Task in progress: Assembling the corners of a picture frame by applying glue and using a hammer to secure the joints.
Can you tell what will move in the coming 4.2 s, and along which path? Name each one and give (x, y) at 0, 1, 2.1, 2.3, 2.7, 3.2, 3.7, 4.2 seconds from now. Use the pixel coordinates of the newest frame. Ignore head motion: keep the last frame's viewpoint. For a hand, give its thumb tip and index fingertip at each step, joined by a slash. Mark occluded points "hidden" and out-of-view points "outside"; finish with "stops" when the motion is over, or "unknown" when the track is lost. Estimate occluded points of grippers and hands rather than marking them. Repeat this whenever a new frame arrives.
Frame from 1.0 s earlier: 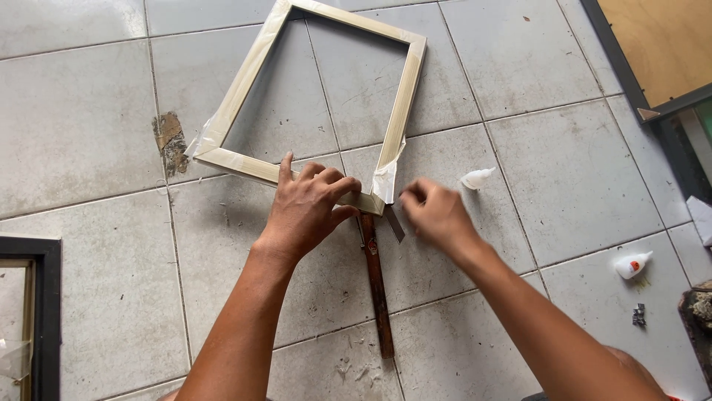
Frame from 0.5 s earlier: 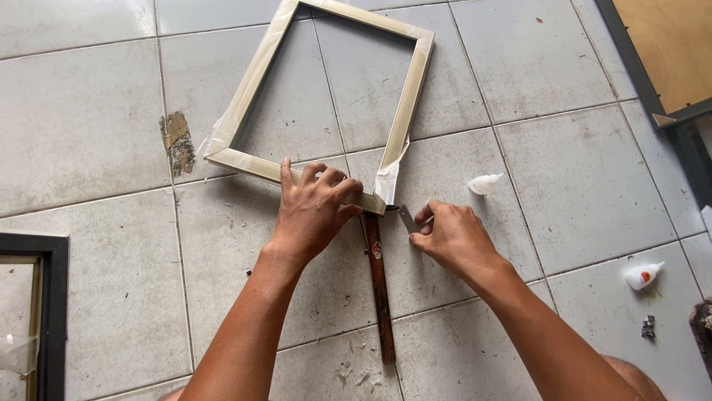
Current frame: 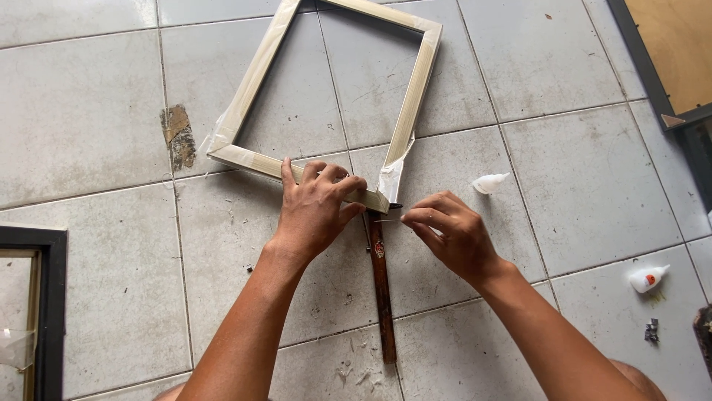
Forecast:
thin gray metal blade: (389, 219) (381, 215) (382, 218) (381, 216) (383, 216) (389, 228) (402, 228) (398, 238)
right hand: (410, 216)/(404, 220) (399, 209)/(396, 211) (398, 212)/(394, 213) (398, 211)/(394, 212) (399, 211)/(393, 209) (405, 226)/(400, 227) (383, 217)/(387, 219) (410, 212)/(418, 229)

